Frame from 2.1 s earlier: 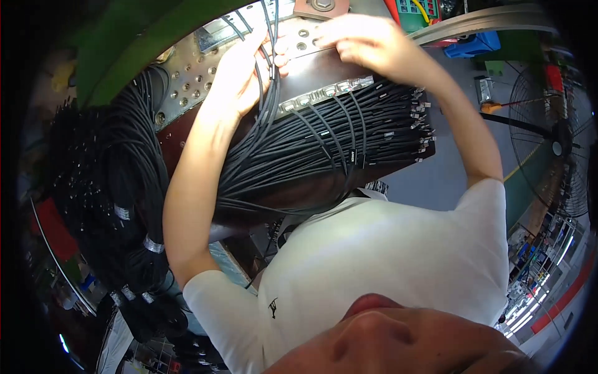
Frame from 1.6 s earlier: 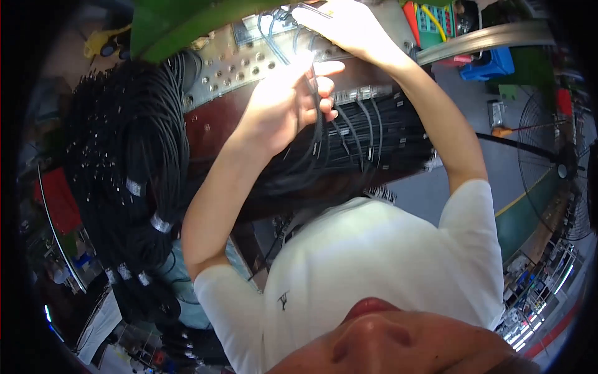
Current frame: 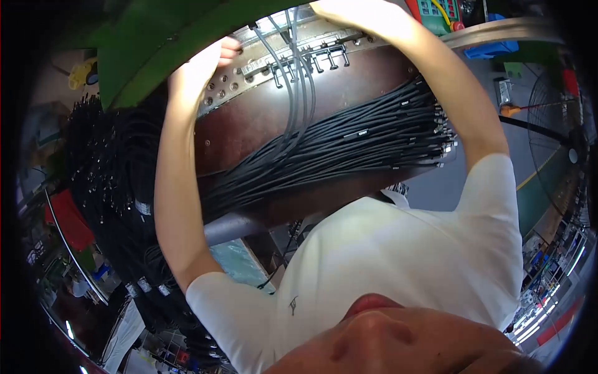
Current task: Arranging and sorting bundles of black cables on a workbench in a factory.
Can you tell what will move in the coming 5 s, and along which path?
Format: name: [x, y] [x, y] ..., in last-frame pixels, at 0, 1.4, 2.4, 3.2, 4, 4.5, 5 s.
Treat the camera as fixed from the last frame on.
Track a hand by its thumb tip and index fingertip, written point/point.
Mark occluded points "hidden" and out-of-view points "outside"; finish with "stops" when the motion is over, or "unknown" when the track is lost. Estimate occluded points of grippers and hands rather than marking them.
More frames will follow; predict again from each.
slotted metal fixture bar: [301, 54] [301, 54] [301, 54] [301, 54] [301, 54] [315, 57] [360, 104]
black plastic molding runner: [307, 64] [307, 64] [307, 64] [307, 64] [362, 76] hidden hidden
small bunch of black cables: [297, 84] [298, 82] [287, 115] stops
small bunch of black cables: hidden hidden hidden hidden hidden [404, 143] [363, 153]
left hand: [229, 29]/[229, 18] [258, 28]/[238, 18] [266, 221]/[262, 215] [275, 214]/[266, 204] [256, 172]/[245, 153] [411, 158]/[392, 154] [371, 155]/[384, 155]
right hand: [301, 18]/[297, 8] [318, 6]/outside [420, 159]/[420, 145] [427, 148]/[428, 134] [401, 82]/[394, 75] [334, 65]/[331, 53] [385, 111]/[376, 96]

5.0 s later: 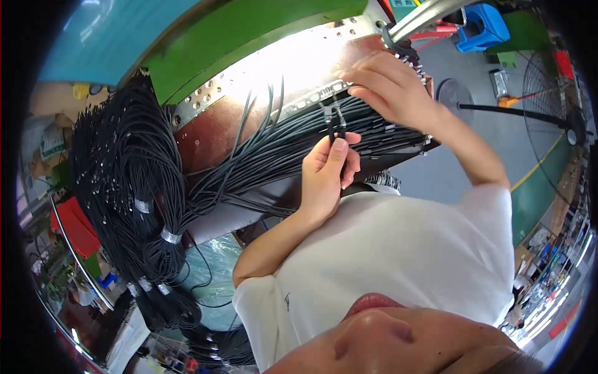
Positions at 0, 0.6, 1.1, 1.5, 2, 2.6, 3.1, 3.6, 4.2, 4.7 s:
slotted metal fixture bar: [329, 92] [309, 100] [318, 95] [307, 101] [313, 98] [320, 99] [324, 94] [326, 90] [329, 90] [320, 94]
small bunch of black cables: [264, 110] [264, 110] [264, 110] [264, 110] [264, 110] [264, 110] [264, 110] [264, 110] [264, 110] [273, 73]
small bunch of black cables: [337, 138] [284, 147] [286, 145] [292, 143] [301, 148] [319, 141] [326, 129] [329, 127] [340, 137] [338, 137]
left hand: [344, 139]/[359, 140] [286, 147]/[310, 142] [290, 147]/[317, 143] [301, 142]/[327, 143] [298, 142]/[335, 134] [311, 137]/[347, 137] [332, 131]/[344, 151] [334, 122]/[346, 150] [298, 127]/[304, 117] [255, 36]/[268, 38]
right hand: [355, 97]/[344, 84] [318, 110]/[309, 103] [316, 115]/[301, 110] [319, 105]/[310, 95] [328, 102]/[324, 98] [328, 101]/[322, 98] [348, 89]/[343, 86] [346, 88]/[340, 82] [359, 73]/[351, 67] [327, 44]/[321, 39]

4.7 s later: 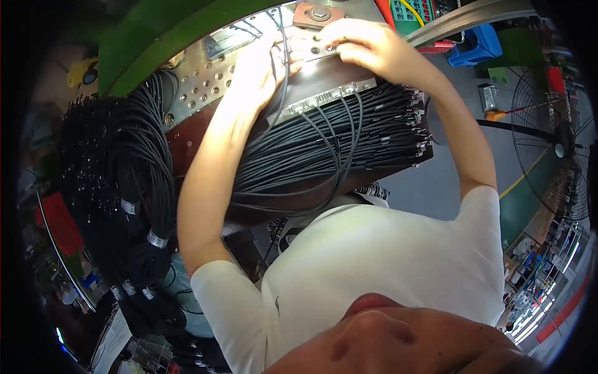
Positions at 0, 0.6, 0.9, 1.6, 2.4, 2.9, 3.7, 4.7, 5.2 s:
slotted metal fixture bar: [245, 33] [250, 29] [278, 59] [274, 67] stops
slotted metal fixture bar: [322, 99] [322, 99] [322, 99] [304, 113] [278, 55] [267, 31] hidden hidden hidden
black plastic molding runner: hidden [261, 24] [275, 62] [278, 72] stops
small bunch of black cables: [278, 75] [266, 85] [114, 225] hidden hidden hidden hidden hidden hidden
small bunch of black cables: [338, 142] [338, 142] [338, 142] [326, 156] [259, 75] [277, 83] [278, 87] [279, 89] [288, 88]
left hand: [264, 34]/[276, 37] [256, 60]/[272, 76] [81, 207]/[95, 201] [305, 142]/[314, 138] [246, 29]/[260, 37] [231, 34]/[234, 24] [237, 35]/[222, 28] [241, 38]/[225, 30] [245, 32]/[227, 25]
right hand: [337, 51]/[331, 45] [294, 18]/[292, 11] [310, 58]/[312, 44] [333, 117]/[323, 97] unknown

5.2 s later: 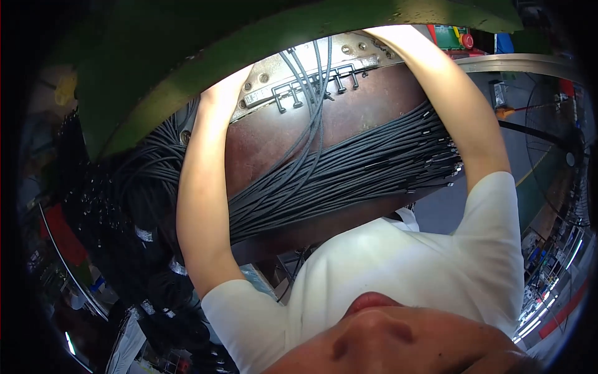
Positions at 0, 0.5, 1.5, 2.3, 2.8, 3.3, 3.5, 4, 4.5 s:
slotted metal fixture bar: [310, 79] [310, 79] [310, 79] [310, 79] [331, 96] [373, 97] [373, 97] [364, 119] [357, 119]
black plastic molding runner: [315, 86] [315, 86] [315, 86] [315, 86] [364, 76] hidden hidden hidden hidden
small bunch of black cables: [313, 98] [306, 97] [316, 137] stops
small bunch of black cables: hidden hidden hidden hidden hidden [421, 184] [445, 163] [367, 178] [342, 177]
left hand: [265, 35]/[243, 26] [263, 37]/[237, 26] [273, 227]/[265, 222] [396, 220]/[393, 162] [221, 222]/[218, 205] [358, 170]/[366, 158] [452, 168]/[450, 147] [374, 180]/[385, 169] [346, 177]/[362, 171]

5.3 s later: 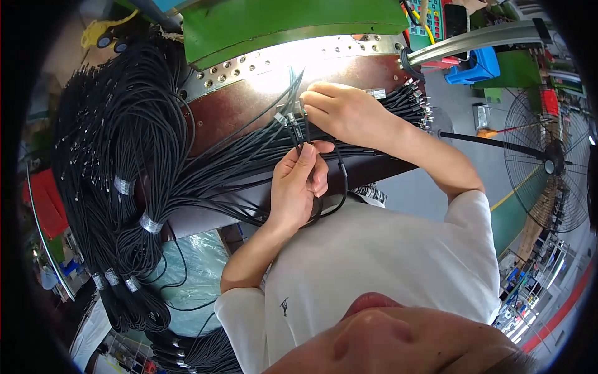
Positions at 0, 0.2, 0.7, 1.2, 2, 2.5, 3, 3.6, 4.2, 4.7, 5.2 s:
slotted metal fixture bar: [332, 101] [332, 101] [325, 103] [338, 100] [338, 100] [338, 100] [334, 102] [349, 98] [337, 100] stops
small bunch of black cables: [288, 93] [288, 93] [288, 93] [288, 93] [288, 93] [288, 93] [288, 93] [288, 93] [288, 93] [293, 66] [293, 74]
small bunch of black cables: [304, 145] [312, 141] [313, 135] [328, 144] [334, 148] [341, 148] [339, 142] [354, 143] stops
left hand: [307, 143]/[330, 148] [312, 141]/[337, 146] [300, 129]/[322, 131] [328, 135]/[341, 151] [342, 137]/[343, 155] [336, 147]/[352, 168] [334, 139]/[345, 159] [368, 144]/[362, 182] [338, 144]/[334, 141] [293, 27]/[309, 32] [288, 33]/[310, 41]
right hand: [324, 121]/[315, 111] [331, 119]/[316, 103] [333, 105]/[329, 98] [344, 126]/[332, 114] [357, 134]/[354, 120] [372, 102]/[366, 90] [356, 103]/[352, 98] [384, 114]/[384, 104] [363, 100]/[374, 98] [367, 72]/[361, 64] [311, 13]/[304, 4]

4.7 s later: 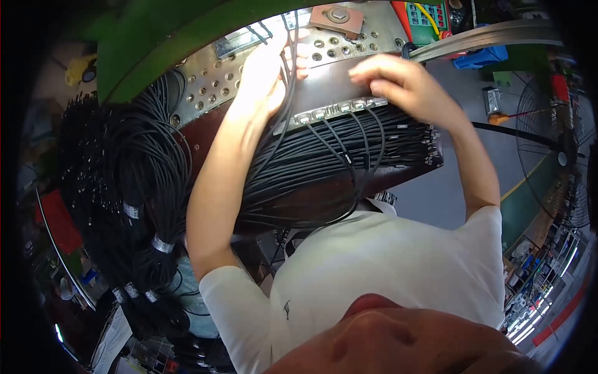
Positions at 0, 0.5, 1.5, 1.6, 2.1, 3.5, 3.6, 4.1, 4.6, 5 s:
slotted metal fixture bar: [336, 110] [336, 110] [284, 88] [267, 32] [270, 33] hidden hidden hidden hidden hidden
slotted metal fixture bar: [257, 34] [269, 27] [297, 69] stops
black plastic molding runner: hidden hidden [307, 73] [307, 73] [307, 73] [307, 73] [307, 73] [307, 73] [308, 90] [462, 91]
small bunch of black cables: [288, 75] [286, 88] hidden hidden hidden hidden hidden hidden hidden hidden
small bunch of black cables: [355, 157] [355, 157] [339, 154] [283, 99] [293, 89] [290, 94] stops
left hand: [283, 31]/[303, 34] [275, 42]/[302, 47] [336, 131]/[354, 146] [293, 66]/[318, 83] [244, 27]/[242, 24] [255, 221]/[249, 216] [256, 218]/[250, 211] [263, 217]/[255, 205] [334, 189]/[319, 127] [213, 188]/[207, 178]
right hand: [369, 76]/[362, 67] [301, 13]/[293, 3] [321, 83]/[310, 71] [297, 42]/[281, 25] [299, 33]/[294, 22] [404, 167]/[403, 157] [406, 167]/[404, 156] [410, 167]/[412, 157] [337, 92]/[322, 72] [473, 96]/[473, 84]

